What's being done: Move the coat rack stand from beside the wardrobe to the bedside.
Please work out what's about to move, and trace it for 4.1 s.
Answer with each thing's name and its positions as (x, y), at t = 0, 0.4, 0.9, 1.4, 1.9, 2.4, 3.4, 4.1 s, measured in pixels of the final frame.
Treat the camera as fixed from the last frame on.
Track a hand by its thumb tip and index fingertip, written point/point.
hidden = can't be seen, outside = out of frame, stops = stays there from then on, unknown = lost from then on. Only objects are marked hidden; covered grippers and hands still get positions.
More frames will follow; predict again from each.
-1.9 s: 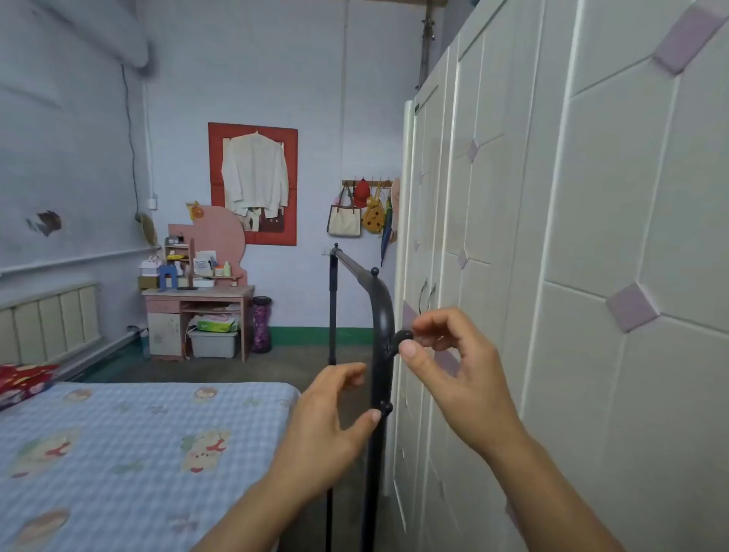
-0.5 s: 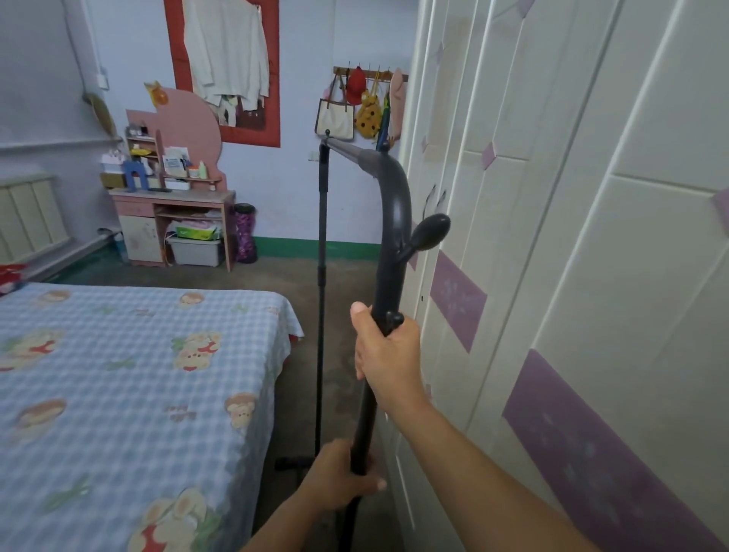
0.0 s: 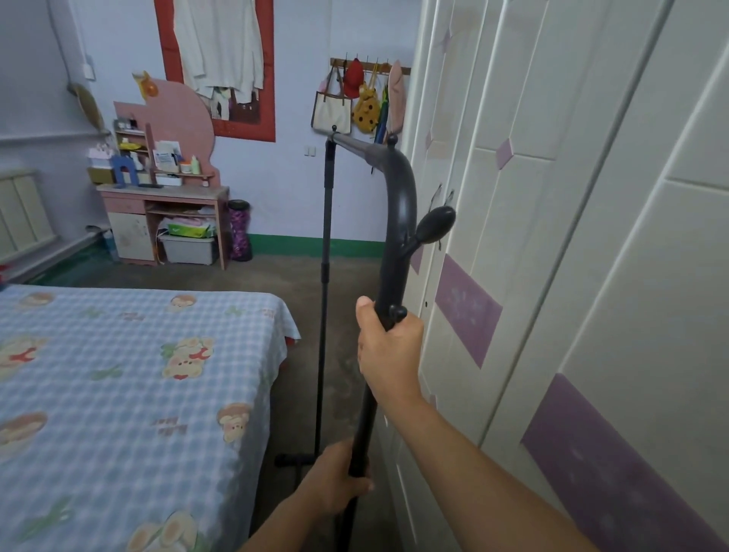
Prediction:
black metal coat rack: (364, 359) (357, 315) (348, 284) (333, 256) (331, 239) (337, 227) (323, 205) (322, 192)
left hand: (371, 484)/(366, 468) (363, 423)/(359, 410) (356, 371)/(353, 363) (341, 329)/(338, 322) (337, 303)/(336, 299) (343, 279)/(342, 273) (329, 247)/(328, 241) (327, 228)/(326, 224)
right hand: (362, 300)/(364, 327) (351, 266)/(355, 285) (344, 238)/(347, 252) (332, 215)/(333, 226) (328, 202)/(331, 210) (335, 192)/(339, 199) (323, 175)/(324, 180) (321, 166)/(322, 171)

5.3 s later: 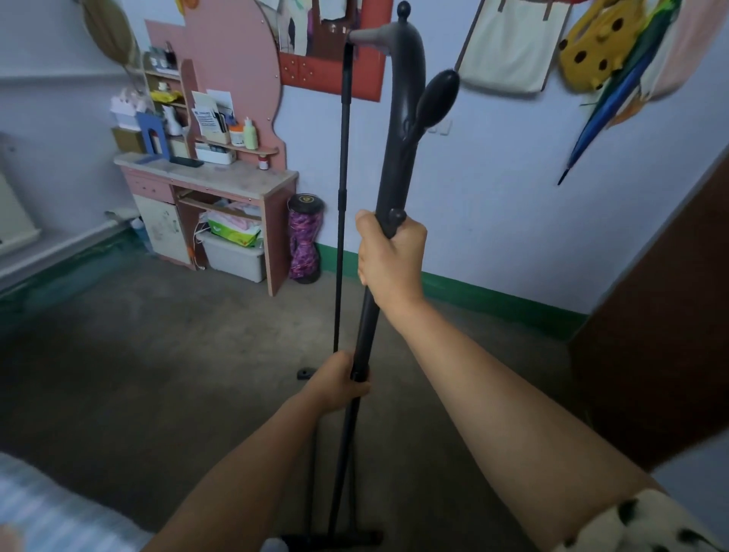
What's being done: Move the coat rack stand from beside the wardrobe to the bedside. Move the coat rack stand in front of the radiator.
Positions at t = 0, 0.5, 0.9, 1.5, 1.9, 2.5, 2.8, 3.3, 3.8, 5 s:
black metal coat rack: (364, 296) (378, 247) (384, 232) (386, 220) (407, 206) (389, 188) (366, 180) (336, 164) (308, 148) (204, 125)
left hand: (369, 386)/(368, 380) (382, 324)/(380, 318) (388, 305)/(387, 300) (392, 290)/(387, 285) (411, 270)/(406, 268) (394, 250)/(394, 247) (373, 242)/(372, 238) (347, 221)/(344, 219) (319, 202)/(318, 198) (225, 177)/(223, 171)
right hand: (360, 217)/(375, 242) (371, 181)/(385, 198) (378, 169)/(397, 183) (382, 163)/(391, 179) (410, 155)/(419, 166) (387, 140)/(399, 150) (364, 132)/(379, 142) (331, 119)/(346, 128) (300, 105)/(315, 110) (188, 81)/(201, 86)

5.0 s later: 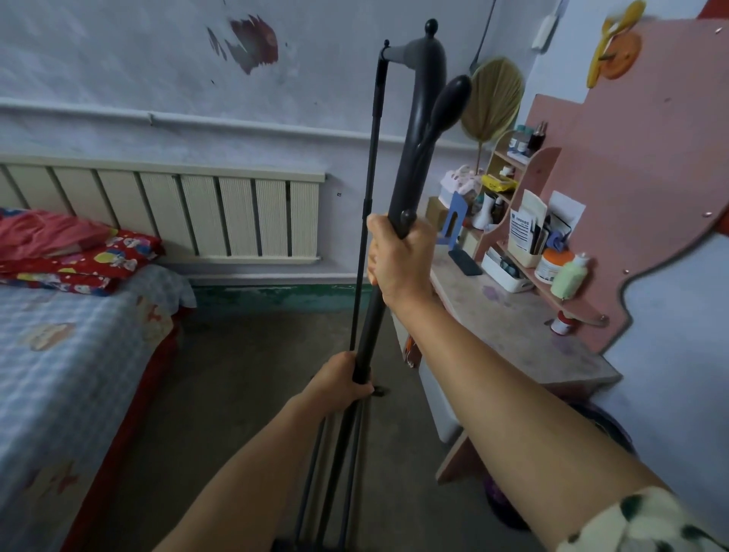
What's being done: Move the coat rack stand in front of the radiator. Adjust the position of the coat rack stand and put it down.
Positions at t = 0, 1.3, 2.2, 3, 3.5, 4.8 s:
black metal coat rack: (371, 302) (331, 198) (308, 184) (237, 175) (233, 175) (199, 163)
left hand: (370, 389)/(370, 380) (331, 264)/(331, 259) (309, 249)/(308, 242) (245, 239)/(246, 229) (242, 235)/(246, 228) (192, 218)/(196, 214)
right hand: (371, 222)/(379, 243) (325, 142)/(327, 152) (290, 128)/(293, 142) (213, 113)/(211, 126) (212, 113)/(209, 122) (153, 98)/(155, 112)

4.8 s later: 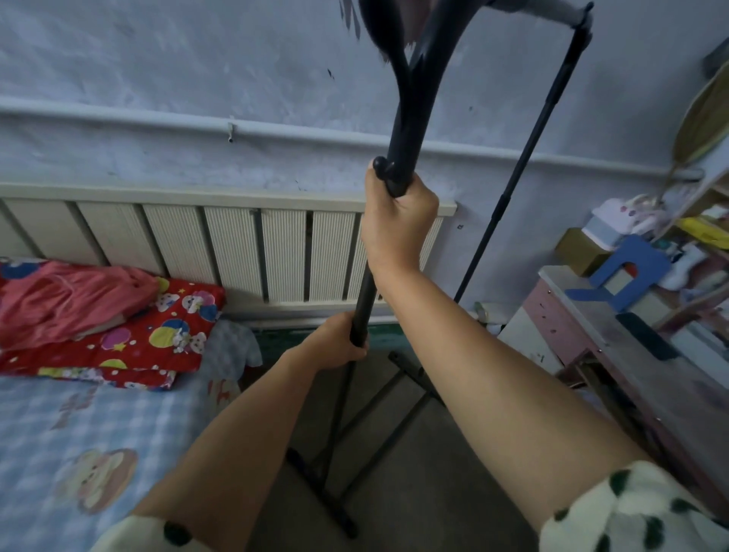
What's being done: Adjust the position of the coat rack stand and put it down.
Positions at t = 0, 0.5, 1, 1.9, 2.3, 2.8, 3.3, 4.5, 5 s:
black metal coat rack: (416, 279) (398, 264) (378, 256) (360, 237) (361, 228) (362, 222) (361, 217) (378, 227) (380, 221)
left hand: (364, 351)/(365, 339) (320, 328)/(324, 313) (285, 306)/(289, 291) (261, 266)/(265, 249) (264, 252)/(263, 235) (265, 239)/(264, 225) (261, 231)/(260, 216) (255, 210)/(251, 212) (387, 201)/(385, 195)
right hand: (369, 165)/(376, 201) (307, 139)/(314, 172) (253, 119)/(259, 145) (220, 92)/(228, 111) (224, 83)/(228, 92) (226, 75)/(229, 81) (222, 70)/(227, 79) (252, 93)/(266, 94) (419, 139)/(420, 142)

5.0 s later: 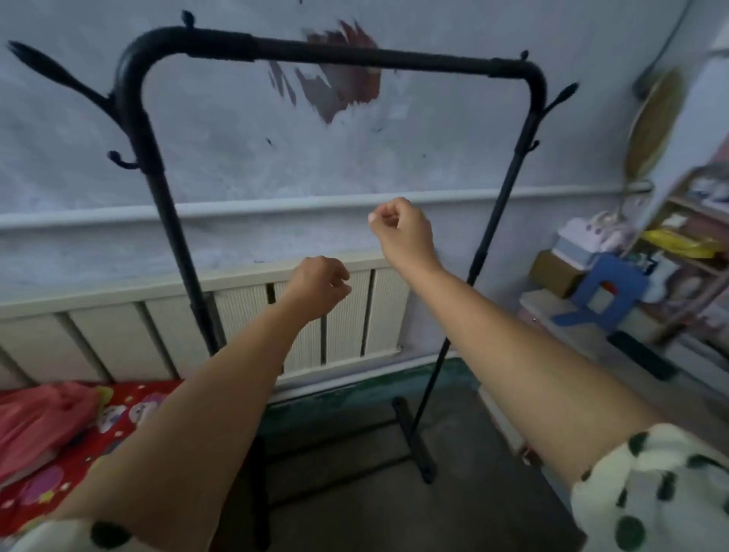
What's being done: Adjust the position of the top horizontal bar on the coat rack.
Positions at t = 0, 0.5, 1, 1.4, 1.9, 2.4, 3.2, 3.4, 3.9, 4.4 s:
black metal coat rack: (347, 290) (347, 290) (366, 275) (360, 276) (358, 275) (340, 276) (340, 276) (340, 276) (340, 276) (341, 264)
left hand: (348, 285)/(345, 276) (471, 277)/(459, 261) (484, 265)/(475, 253) (473, 258)/(469, 251) (476, 256)/(466, 242) (473, 243)/(462, 227) (369, 180)/(368, 189) (344, 159)/(340, 172) (335, 103)/(329, 107) (349, 98)/(336, 65)
right hand: (373, 215)/(375, 218) (504, 219)/(516, 212) (484, 204)/(484, 203) (478, 201)/(481, 202) (478, 204)/(482, 198) (495, 201)/(506, 189) (452, 163)/(453, 145) (442, 141)/(441, 133) (418, 84)/(411, 68) (401, 88)/(396, 43)

